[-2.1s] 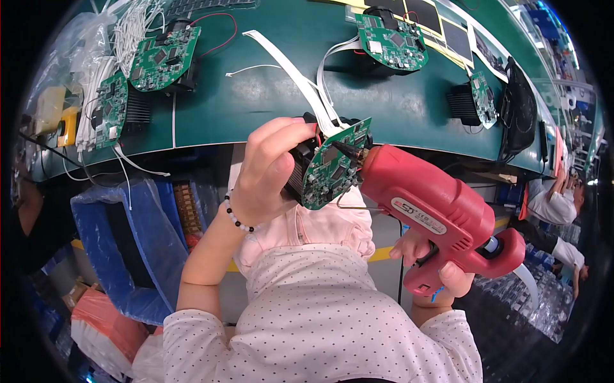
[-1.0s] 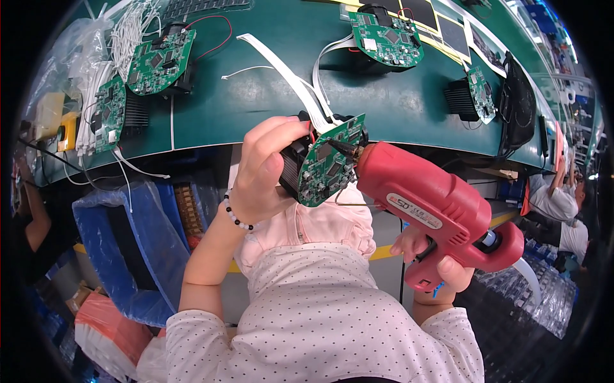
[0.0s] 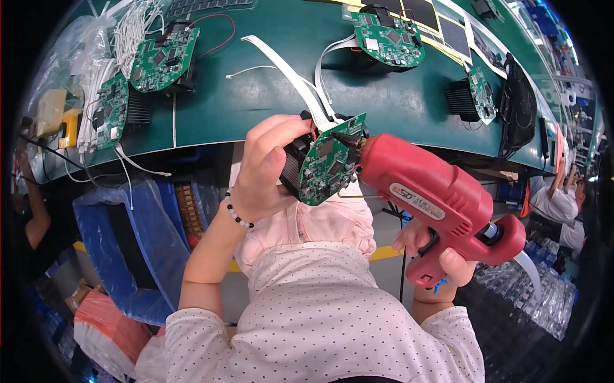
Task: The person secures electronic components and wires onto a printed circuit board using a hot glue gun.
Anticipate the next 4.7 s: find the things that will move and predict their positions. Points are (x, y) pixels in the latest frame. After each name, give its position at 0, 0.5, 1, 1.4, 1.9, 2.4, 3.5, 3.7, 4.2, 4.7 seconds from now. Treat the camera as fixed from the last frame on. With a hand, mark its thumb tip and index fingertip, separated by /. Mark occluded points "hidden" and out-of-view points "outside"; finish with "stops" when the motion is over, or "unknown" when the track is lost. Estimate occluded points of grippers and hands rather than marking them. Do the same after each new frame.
red hot glue gun: (435, 194) (437, 196) (433, 203) (431, 205) (435, 203) (437, 201) (437, 198) (444, 194) (443, 165) (472, 143)
green circuit board assembly with ribbon cables: (327, 161) (330, 161) (330, 162) (330, 164) (329, 164) (329, 164) (324, 164) (324, 164) (326, 166) (321, 146)
right hand: (446, 260)/(428, 210) (447, 259)/(428, 214) (444, 266)/(427, 213) (441, 269)/(423, 214) (445, 267)/(426, 217) (443, 271)/(423, 224) (444, 268)/(422, 233) (456, 261)/(427, 230) (483, 197)/(443, 216) (507, 176)/(489, 201)

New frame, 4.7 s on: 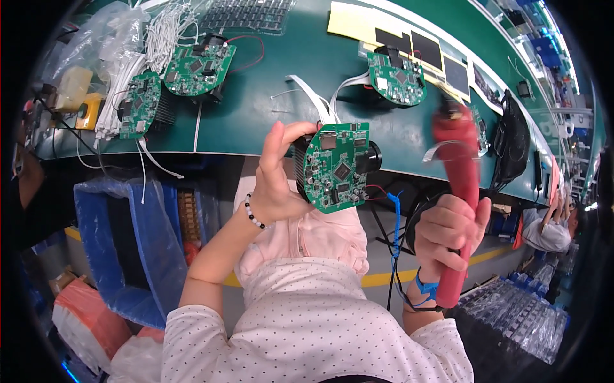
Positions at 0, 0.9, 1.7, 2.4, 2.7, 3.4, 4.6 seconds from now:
red hot glue gun: (460, 172) (489, 203) (479, 179) (466, 188) (477, 173) (473, 176) (450, 191)
green circuit board assembly with ribbon cables: (336, 167) outside outside stops
green circuit board assembly with ribbon cables: (396, 78) (396, 78) (396, 78) (389, 70) (402, 69) (391, 103) (360, 136)
left hand: (338, 186)/(276, 117) outside (403, 56)/(379, 15) (392, 97)/(372, 28) (399, 97)/(410, 35) (373, 127)/(407, 52) (353, 161)/(342, 106)
right hand: (491, 201)/(473, 221) (495, 228)/(484, 235) (492, 208)/(479, 215) (472, 210)/(463, 214) (491, 202)/(480, 209) (486, 209)/(479, 205) (448, 244)/(431, 233)

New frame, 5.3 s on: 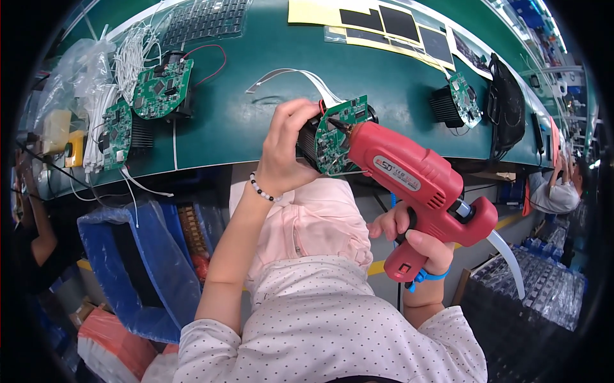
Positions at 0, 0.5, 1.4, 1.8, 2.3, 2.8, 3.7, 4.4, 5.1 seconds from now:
red hot glue gun: (413, 179) (411, 180) (413, 175) (419, 171) (413, 175) (420, 166) (417, 168) (421, 168) (423, 161)
right hand: (414, 238)/(403, 221) (413, 237)/(399, 220) (417, 230)/(402, 206) (418, 229)/(404, 211) (410, 235)/(399, 182) (424, 223)/(409, 207) (423, 224)/(410, 175) (427, 221)/(413, 199) (431, 215)/(417, 174)

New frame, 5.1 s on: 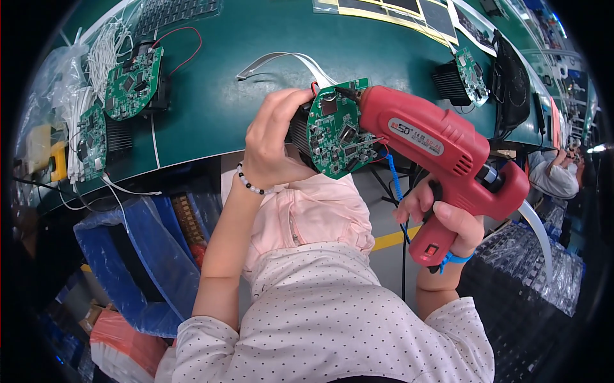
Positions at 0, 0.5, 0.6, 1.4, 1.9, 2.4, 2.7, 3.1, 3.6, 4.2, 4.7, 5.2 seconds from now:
red hot glue gun: (432, 146) (432, 147) (435, 146) (435, 147) (436, 145) (438, 144) (434, 141) (436, 145) (435, 146) (434, 147) (432, 147) (448, 137)
right hand: (441, 209)/(424, 160) (443, 213)/(426, 184) (446, 212)/(427, 186) (451, 207)/(429, 192) (456, 208)/(431, 193) (467, 208)/(431, 194) (459, 208)/(424, 183) (462, 208)/(427, 175) (455, 211)/(426, 164) (453, 210)/(425, 160) (455, 208)/(425, 168) (475, 202)/(433, 191)

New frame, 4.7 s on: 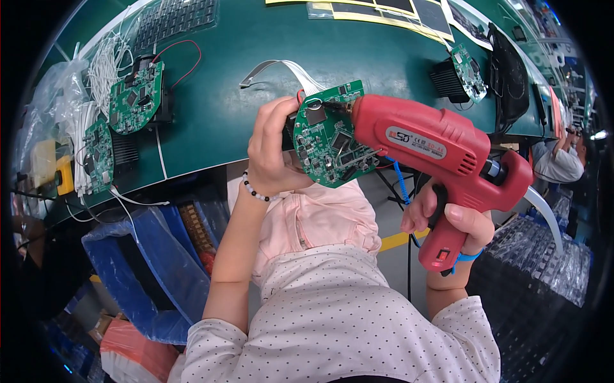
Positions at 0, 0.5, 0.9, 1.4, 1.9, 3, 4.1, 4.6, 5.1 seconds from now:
red hot glue gun: (433, 147) (447, 137) (448, 115) (458, 109) (488, 123) (484, 108) (470, 144) (470, 155) (449, 146)
green circuit board assembly with ribbon cables: (334, 134) (334, 134) (332, 125) (329, 122) outside hidden hidden hidden hidden
green circuit board assembly with ribbon cables: (136, 98) (136, 98) (136, 98) (136, 98) (136, 98) (136, 98) (234, 68) (296, 86) (300, 90)
left hand: (323, 146)/(296, 98) (325, 146)/(298, 98) (331, 142)/(301, 90) (335, 145)/(305, 91) (352, 44)/outside outside (222, 105)/(231, 32) (274, 145)/(278, 15) (320, 121)/(275, 57)
right hand: (457, 207)/(427, 168) (476, 199)/(435, 191) (486, 156)/(468, 169) (494, 160)/(482, 166) (509, 173)/(495, 180) (499, 149)/(487, 154) (487, 194)/(472, 197) (483, 205)/(466, 200) (472, 203)/(449, 206)

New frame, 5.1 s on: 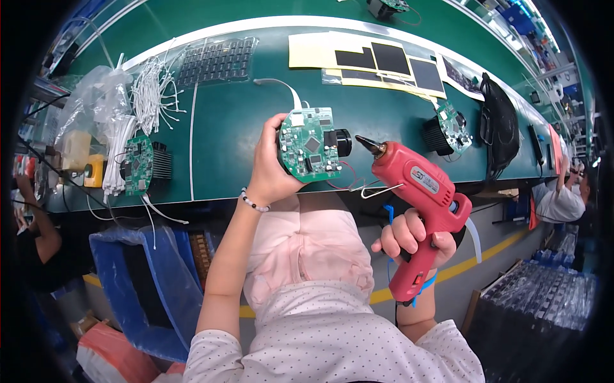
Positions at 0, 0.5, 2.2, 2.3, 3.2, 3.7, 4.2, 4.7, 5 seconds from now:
red hot glue gun: (422, 190) (396, 203) stops
green circuit board assembly with ribbon cables: (310, 145) (322, 169) hidden hidden hidden (326, 177) stops
left hand: (323, 171)/(293, 116) (325, 184)/(303, 141) unknown
right hand: (443, 235)/(422, 238) (408, 253)/(388, 246) (400, 249)/(386, 204) (401, 249)/(387, 204) (398, 250)/(385, 207) (401, 248)/(389, 205) (403, 250)/(391, 203) (400, 251)/(387, 207) (400, 251)/(388, 208)

